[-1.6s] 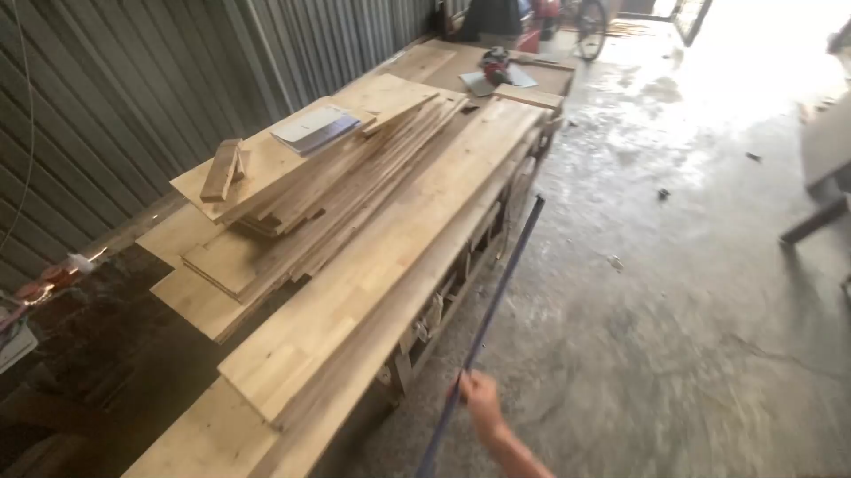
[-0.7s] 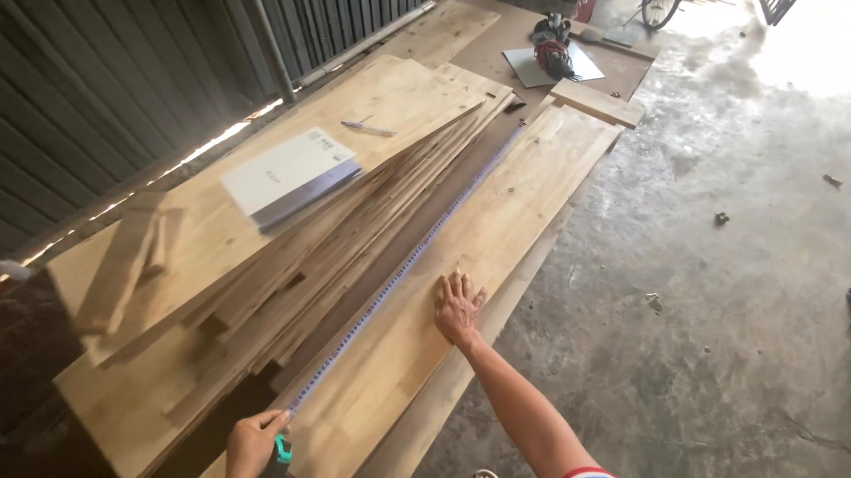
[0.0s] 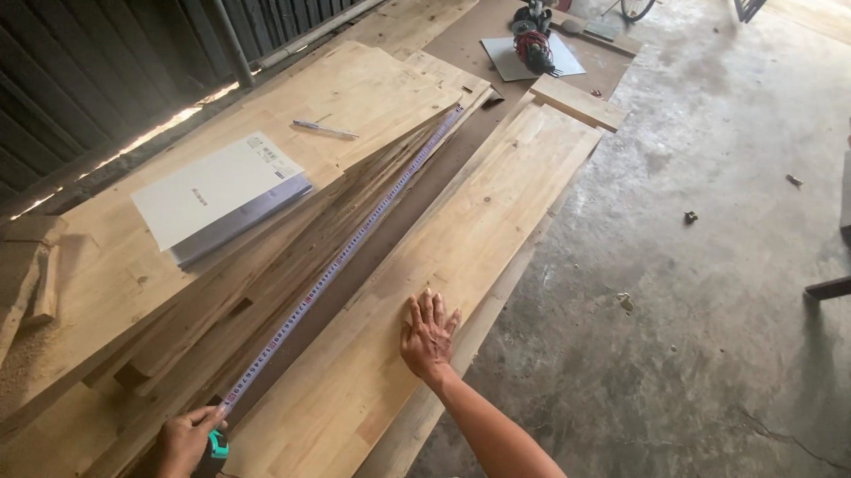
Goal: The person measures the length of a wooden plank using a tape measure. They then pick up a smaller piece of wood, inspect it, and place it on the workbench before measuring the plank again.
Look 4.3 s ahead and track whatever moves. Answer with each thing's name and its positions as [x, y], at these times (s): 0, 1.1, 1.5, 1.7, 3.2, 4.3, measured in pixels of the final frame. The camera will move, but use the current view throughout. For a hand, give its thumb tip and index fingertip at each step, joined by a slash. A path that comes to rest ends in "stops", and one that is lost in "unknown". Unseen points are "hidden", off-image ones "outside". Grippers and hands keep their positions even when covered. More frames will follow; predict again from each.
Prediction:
green and black tape measure: [213, 449] [195, 440] [266, 379] [289, 351] [221, 418] outside
left hand: [223, 408]/[226, 415] [204, 402]/[207, 405] [273, 346]/[276, 352] [295, 320]/[298, 335] [224, 384]/[225, 393] outside
right hand: [406, 323]/[412, 295] [403, 324]/[411, 296] [402, 322]/[410, 295] [402, 323]/[411, 295] [408, 326]/[412, 300] [279, 430]/[292, 387]

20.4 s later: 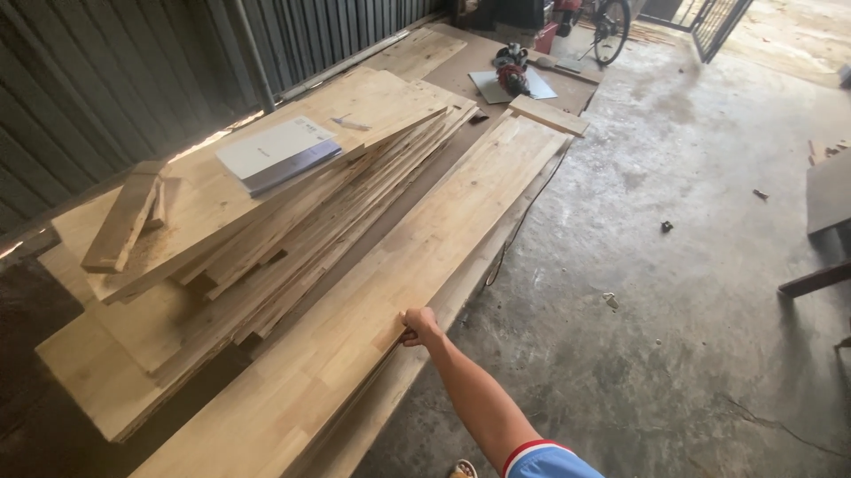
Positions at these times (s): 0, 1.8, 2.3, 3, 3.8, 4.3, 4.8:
long wooden plank: [399, 275] [394, 282] [393, 282] [397, 282] [400, 282] [415, 252] [415, 252]
right hand: [401, 314]/[404, 331] [404, 312]/[405, 329] [402, 314]/[403, 328] [410, 318]/[410, 322] [412, 328]/[409, 334] [456, 342]/[472, 351] [537, 235]/[539, 237]

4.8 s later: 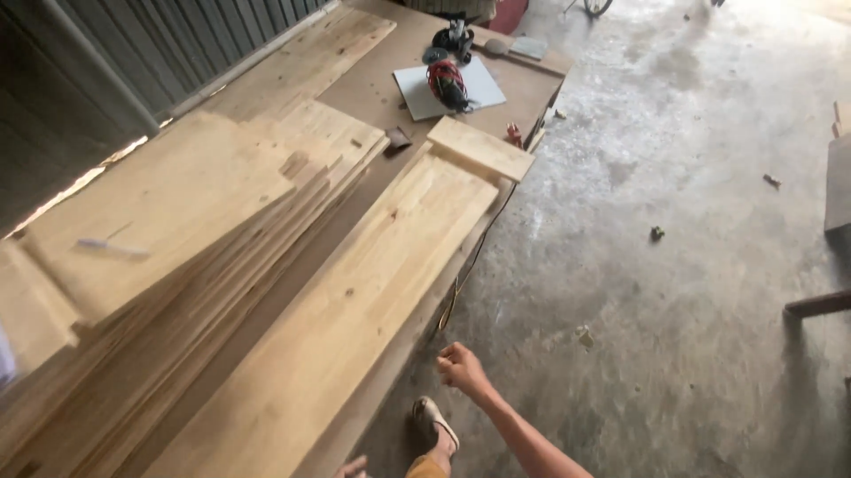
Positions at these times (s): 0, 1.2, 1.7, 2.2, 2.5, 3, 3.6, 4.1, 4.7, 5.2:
short wooden board: [480, 147] [486, 136] [489, 114] [493, 131] [479, 136] [466, 164] stops
left hand: [356, 456]/[357, 444] [488, 204]/[482, 185] [485, 191]/[479, 196] [488, 200]/[473, 196] [439, 154]/[419, 157] [428, 127]/[412, 138] [425, 121]/[407, 144] [427, 122]/[413, 138] [431, 116]/[417, 133] [428, 124]/[418, 135]
right hand: [438, 358]/[442, 359] [521, 157]/[517, 159] [523, 145]/[515, 140] [528, 168]/[522, 152] [510, 173]/[505, 156] [503, 193]/[494, 166] stops

